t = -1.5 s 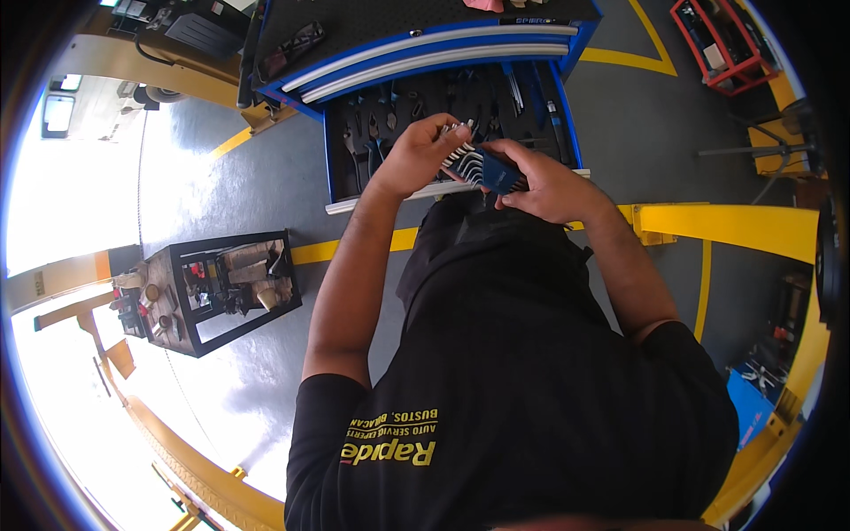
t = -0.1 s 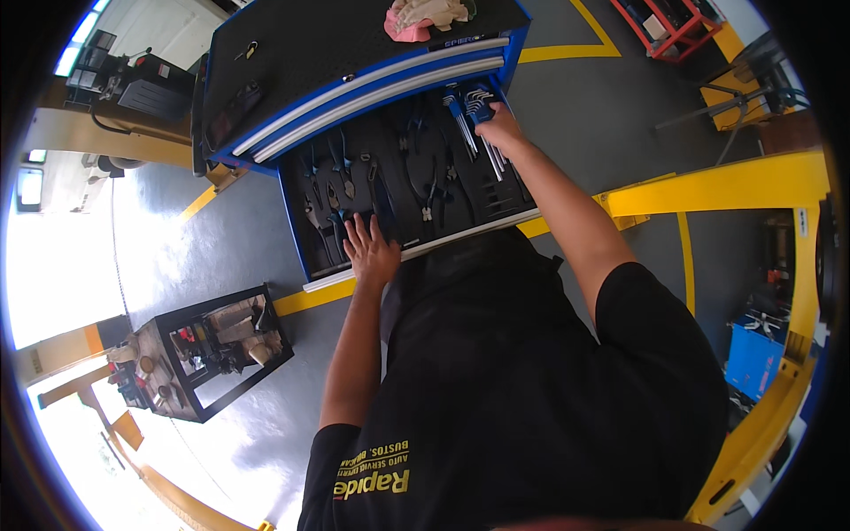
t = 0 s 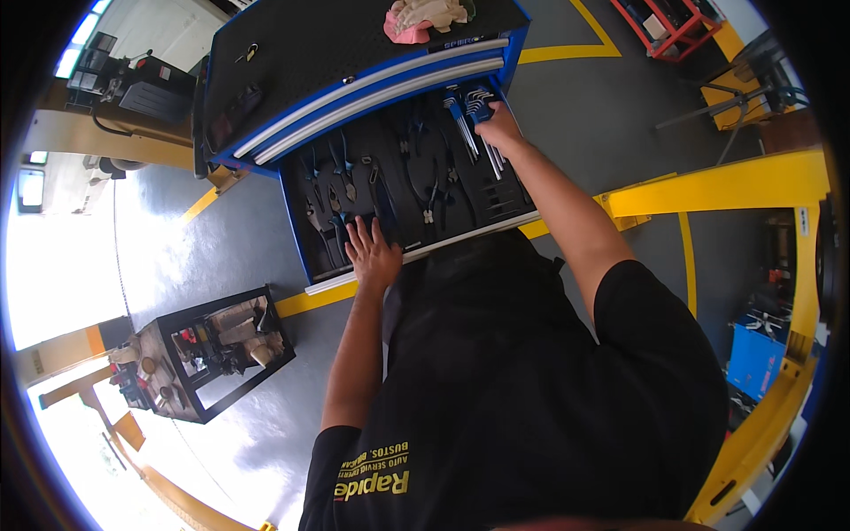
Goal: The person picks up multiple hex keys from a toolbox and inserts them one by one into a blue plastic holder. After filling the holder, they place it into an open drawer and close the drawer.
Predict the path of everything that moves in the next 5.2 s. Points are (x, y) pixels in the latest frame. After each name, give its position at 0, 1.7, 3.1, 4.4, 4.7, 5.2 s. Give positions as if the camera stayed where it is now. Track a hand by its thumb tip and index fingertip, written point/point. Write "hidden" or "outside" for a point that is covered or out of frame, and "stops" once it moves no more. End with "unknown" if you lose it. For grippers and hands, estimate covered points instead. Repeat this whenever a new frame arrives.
right hand: (479, 126)/(492, 104) (491, 120)/(489, 99) (484, 122)/(464, 92) (520, 167)/(527, 153) (520, 163)/(533, 147) (472, 118)/(480, 119)

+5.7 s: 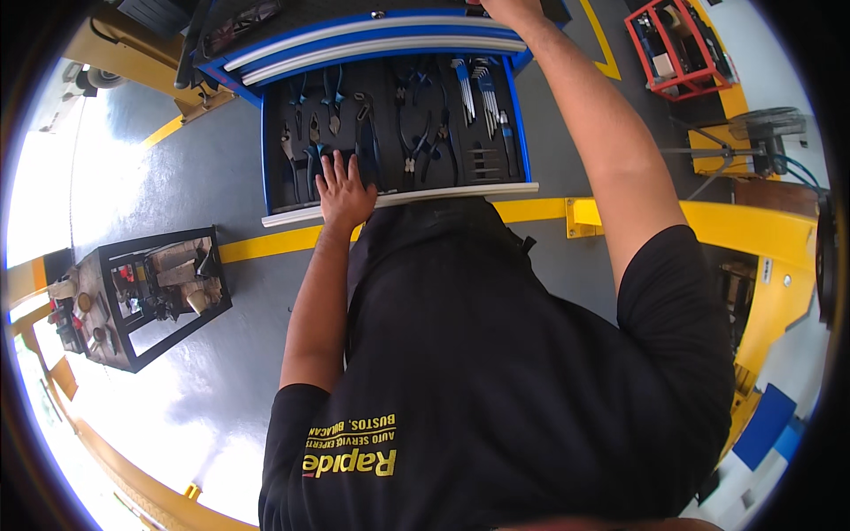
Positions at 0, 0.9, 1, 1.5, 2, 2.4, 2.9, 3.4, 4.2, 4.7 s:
pink, green and beige rag bundle: (478, 4) (414, 155) (413, 155) (375, 151) (377, 152) (456, 162) (497, 136) (567, 36) outside outside
blue drawer of pliers: (393, 133) (393, 133) (393, 133) (393, 133) (393, 133) (393, 133) (393, 133) (393, 133) (388, 125) (386, 94)
left hand: (369, 186)/(351, 155) (379, 133)/(409, 132) (373, 133)/(402, 130) (380, 169)/(364, 150) (379, 170)/(365, 153) (431, 141)/(428, 136) (381, 170)/(361, 153) (381, 170)/(358, 147) (374, 167)/(365, 154) (357, 107)/(338, 94)
right hand: outside (429, 147)/(433, 132) (440, 150)/(446, 134) (519, 125)/(513, 111) (500, 162)/(497, 139) (455, 131)/(451, 119) (497, 150)/(499, 138) (570, 36)/(573, 25) outside outside

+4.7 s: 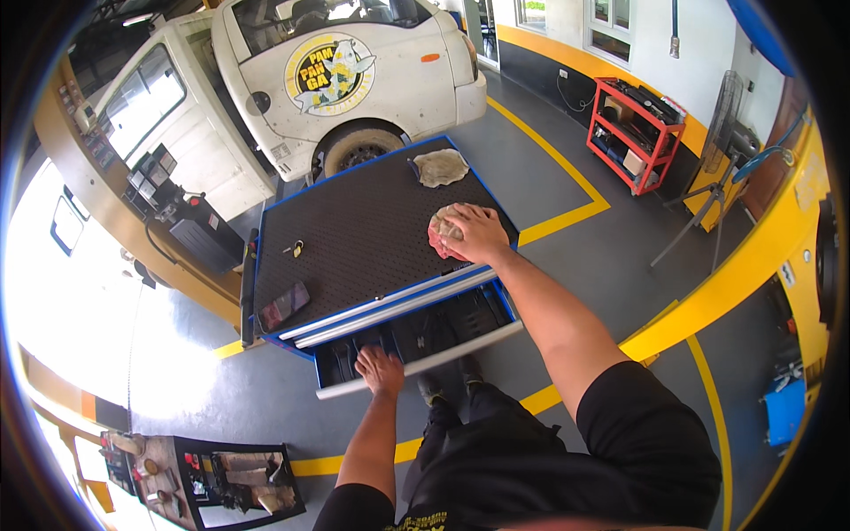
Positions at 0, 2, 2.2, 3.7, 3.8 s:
blue drawer with hammer and locking pliers: hidden (401, 380) (398, 382) (430, 331) (430, 331)
left hand: (392, 358)/(374, 350) (413, 410)/(405, 414) (419, 408)/(408, 403) (416, 380)/(398, 379) (420, 380)/(400, 377)

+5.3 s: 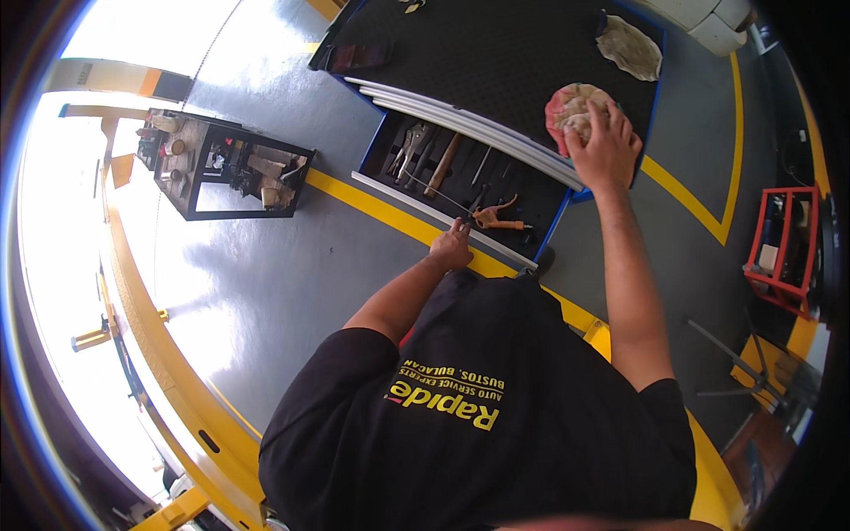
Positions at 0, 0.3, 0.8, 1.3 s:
pink, green and beige rag bundle: (576, 117) (596, 98) (591, 72) (599, 110)
blue drawer with hammer and locking pliers: (462, 186) (425, 179) (418, 177) (402, 179)
left hand: (467, 255)/(467, 225) (451, 250)/(452, 227) (435, 235)/(440, 219) (400, 208)/(397, 204)
right hand: (573, 129)/(592, 100) (595, 112)/(608, 89) (586, 87)/(579, 68) (600, 115)/(614, 98)

